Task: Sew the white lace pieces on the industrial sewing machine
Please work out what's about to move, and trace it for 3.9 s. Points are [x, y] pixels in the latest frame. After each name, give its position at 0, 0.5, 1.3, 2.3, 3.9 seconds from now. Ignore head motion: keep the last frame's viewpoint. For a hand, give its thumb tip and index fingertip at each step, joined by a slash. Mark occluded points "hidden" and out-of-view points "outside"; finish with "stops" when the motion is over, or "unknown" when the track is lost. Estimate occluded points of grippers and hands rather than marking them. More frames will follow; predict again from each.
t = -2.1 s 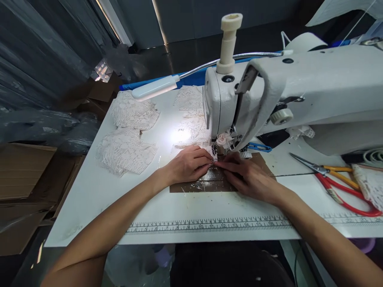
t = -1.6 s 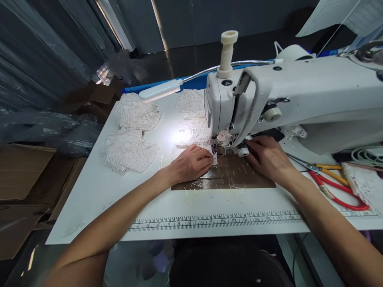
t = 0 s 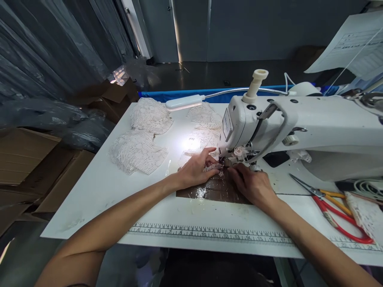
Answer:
blue-handled thread snips: [229, 164] [264, 164] stops
white lace piece: [203, 145] [208, 148] [210, 150] [207, 147] [206, 130]
left hand: [218, 171]/[218, 155] [217, 173]/[217, 174] [217, 175]/[218, 176] [215, 179]/[218, 175] [214, 153]/[217, 153]
right hand: [231, 171]/[235, 171] [235, 175]/[229, 172] [234, 178]/[223, 169] [230, 181]/[221, 171] [246, 188]/[239, 177]

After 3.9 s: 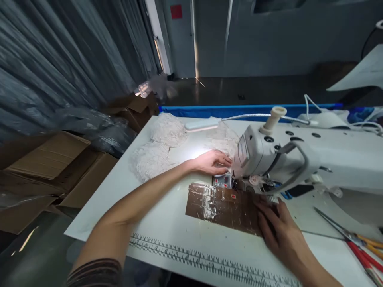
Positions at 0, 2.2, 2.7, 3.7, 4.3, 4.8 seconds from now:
white lace piece: [220, 148] [224, 160] stops
white lace piece: hidden [199, 203] [192, 208] [209, 216] [219, 199] [222, 202]
left hand: [227, 171]/[230, 172] [195, 188]/[193, 190] [188, 194]/[183, 186] [215, 208]/[210, 213] [219, 176]/[219, 172] [226, 209]/[232, 196]

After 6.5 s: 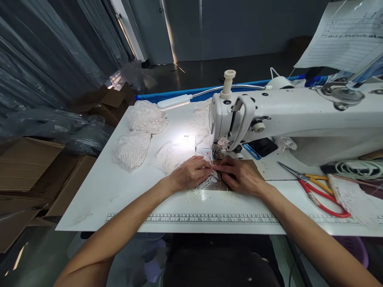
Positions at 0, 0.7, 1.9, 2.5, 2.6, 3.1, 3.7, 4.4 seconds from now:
white lace piece: [206, 172] [206, 172] [205, 171] [205, 167] [205, 165] [203, 155] [202, 149] [202, 148]
left hand: [210, 174]/[213, 175] [210, 175]/[212, 175] [209, 175]/[211, 168] [210, 173]/[212, 165] [210, 171]/[213, 164] [209, 168]/[213, 162] stops

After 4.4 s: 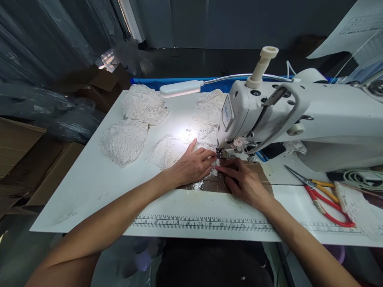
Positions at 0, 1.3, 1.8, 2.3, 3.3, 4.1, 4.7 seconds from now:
blue-handled thread snips: [261, 156] [261, 156] [261, 156] [261, 156] hidden [222, 155] [219, 155]
white lace piece: [206, 145] [204, 145] [204, 144] [204, 144] [204, 143] [201, 137] [201, 137]
left hand: [213, 167]/[218, 161] [215, 164]/[215, 163] [217, 162]/[218, 163] [218, 164]/[214, 164] [211, 166]/[220, 171] [214, 157]/[213, 146] [212, 156]/[213, 146]
right hand: [229, 178]/[216, 170] [268, 274]/[253, 255] unknown

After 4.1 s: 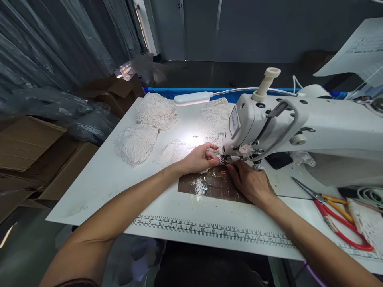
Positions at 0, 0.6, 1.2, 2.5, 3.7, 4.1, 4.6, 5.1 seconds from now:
blue-handled thread snips: [227, 162] [224, 161] [226, 162] [266, 166] stops
white lace piece: [208, 143] [207, 143] [209, 141] [212, 147] stops
left hand: [219, 163]/[219, 152] [218, 162]/[218, 152] [220, 165]/[222, 154] [221, 167]/[221, 169] [220, 173]/[220, 174] [220, 174]/[219, 175] [219, 175]/[219, 172] [219, 174]/[221, 165]
right hand: [229, 167]/[232, 167] [225, 164]/[227, 166] [225, 168]/[228, 168] [237, 172]/[233, 168] [236, 177]/[224, 171] [232, 182]/[222, 170] [231, 179]/[223, 171] [234, 176]/[227, 167]

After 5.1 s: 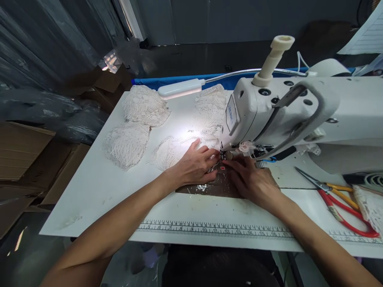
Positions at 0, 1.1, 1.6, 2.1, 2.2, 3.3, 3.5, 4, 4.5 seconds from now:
white lace piece: [168, 153] [168, 153] [184, 181] [190, 195] [191, 195] [227, 183] [220, 209] [205, 196] [206, 179]
left hand: [218, 171]/[220, 161] [209, 145]/[218, 146] [189, 202]/[194, 185] [175, 199]/[184, 187] [169, 184]/[175, 170] [205, 183]/[210, 186] [208, 193]/[206, 193] [213, 184]/[216, 173] [217, 180]/[214, 170]
right hand: [233, 172]/[226, 162] [286, 276]/[274, 258] unknown

